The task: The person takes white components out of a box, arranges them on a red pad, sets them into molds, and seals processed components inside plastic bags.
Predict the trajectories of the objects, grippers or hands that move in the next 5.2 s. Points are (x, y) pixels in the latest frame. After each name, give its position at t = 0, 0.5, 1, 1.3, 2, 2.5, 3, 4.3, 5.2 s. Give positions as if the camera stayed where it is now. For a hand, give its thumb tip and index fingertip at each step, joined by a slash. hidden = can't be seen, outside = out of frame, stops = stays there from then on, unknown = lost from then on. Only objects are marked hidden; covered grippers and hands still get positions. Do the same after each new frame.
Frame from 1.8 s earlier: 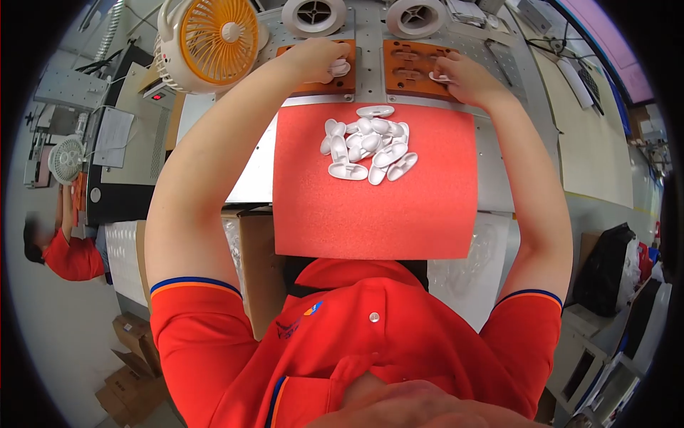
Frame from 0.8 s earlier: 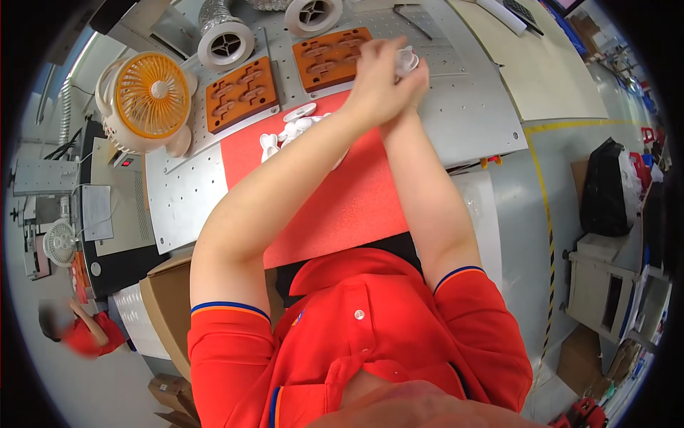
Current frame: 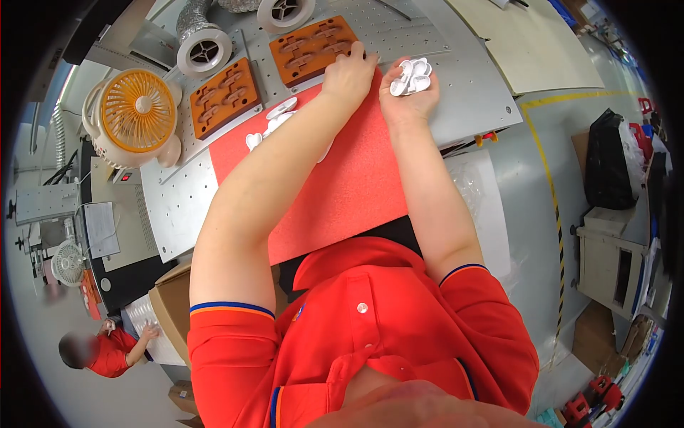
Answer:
bunch of white plastic shells: (411, 77) (407, 72) (509, 198) (474, 212) hidden hidden hidden hidden hidden
white oval plastic shell: (369, 57) (391, 63) hidden hidden hidden hidden hidden hidden hidden
white oval plastic shell: hidden hidden hidden hidden hidden (225, 156) (201, 97) stops
white oval plastic shell: (323, 144) (323, 144) (323, 144) (323, 144) (323, 144) (327, 140) (224, 83) (228, 80) (228, 80)
white oval plastic shell: hidden hidden hidden hidden hidden hidden hidden (200, 171) (289, 45)
white oval plastic shell: hidden hidden hidden hidden hidden hidden hidden (321, 94) (313, 35)
left hand: (366, 73)/(371, 59) (399, 72)/(394, 52) (507, 228)/(515, 188) (471, 246)/(483, 224) (243, 171)/(256, 160) (225, 168)/(225, 158) (199, 109)/(202, 100) (222, 158)/(218, 153) (295, 60)/(299, 46)
right hand: (430, 72)/(419, 60) (425, 70)/(406, 56) (510, 185)/(501, 178) (488, 213)/(481, 204) (347, 152)/(335, 140) (322, 149)/(324, 138) (232, 86)/(227, 77) (331, 93)/(324, 90) (325, 40)/(312, 32)

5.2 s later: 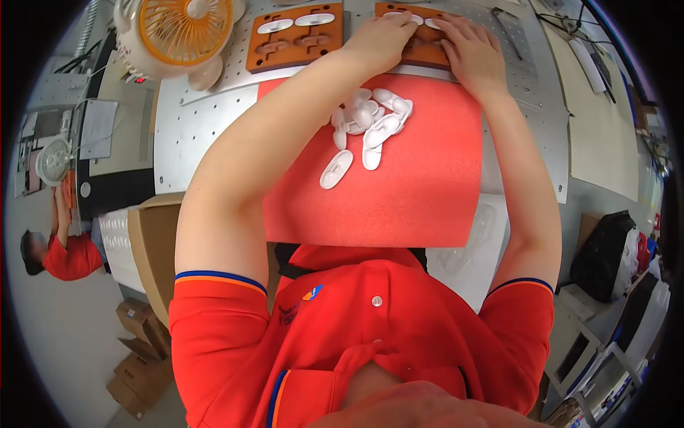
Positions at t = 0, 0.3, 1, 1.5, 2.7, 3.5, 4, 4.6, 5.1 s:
white oval plastic shell: (281, 105) (281, 105) (312, 101) (314, 102) (280, 45) (271, 46) stops
white oval plastic shell: hidden (388, 101) (424, 85) (399, 86) (396, 38) (405, 39) stops
white oval plastic shell: hidden hidden hidden hidden hidden (349, 93) (319, 39) (321, 38) (312, 39)
white oval plastic shell: hidden hidden (407, 117) (407, 117) (407, 117) (406, 109) (440, 48) (443, 44) (445, 46)
left hand: (402, 37)/(414, 25) (325, 68)/(312, 73) (313, 108)/(310, 101) (312, 111)/(313, 101) (282, 67)/(307, 46) (344, 106)/(351, 95) (315, 56)/(321, 41) (309, 57)/(323, 40) (363, 175)/(364, 102)
right hand: (446, 37)/(437, 21) (407, 100)/(407, 83) (444, 92)/(431, 74) (431, 107)/(410, 104) (418, 53)/(397, 36) (425, 118)/(409, 114) (446, 64)/(439, 55) (460, 58)/(445, 45) (422, 102)/(416, 67)

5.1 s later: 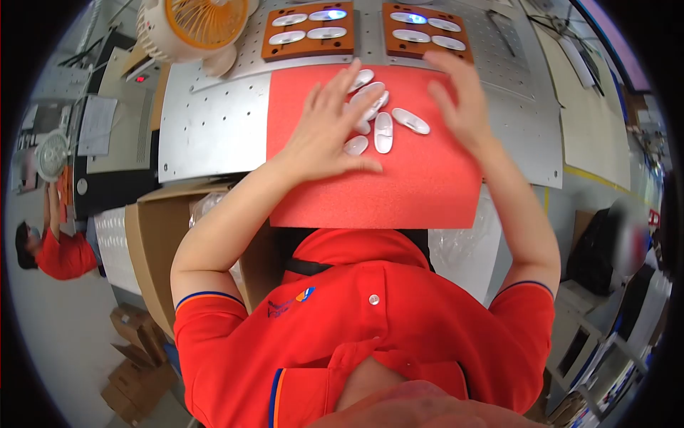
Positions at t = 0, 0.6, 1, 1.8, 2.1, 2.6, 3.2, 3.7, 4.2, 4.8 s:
pile of white plastic shells: (374, 114) (363, 101) (364, 102) (369, 102) (369, 102) (369, 102) (369, 102) (369, 102) (369, 102) (361, 103)
handful of white oval components: hidden hidden hidden hidden hidden (249, 212) (246, 218) (223, 241) (337, 121) (333, 115)
left hand: (377, 153)/(380, 84) (341, 132)/(324, 77) (340, 111)/(327, 74) (212, 163)/(232, 148) (210, 211)/(221, 215) (253, 232)/(252, 210) (253, 233)/(252, 223) (223, 242)/(216, 235) (323, 144)/(326, 128) (329, 111)/(333, 73)
right hand: (430, 87)/(425, 56) (393, 79)/(388, 59) (382, 99)/(362, 73) (246, 384)/(198, 387) (218, 374)/(176, 380) (182, 327)/(170, 351) (224, 422)/(239, 405) (399, 230)/(417, 251) (383, 128)/(395, 79) (381, 104)/(373, 75)

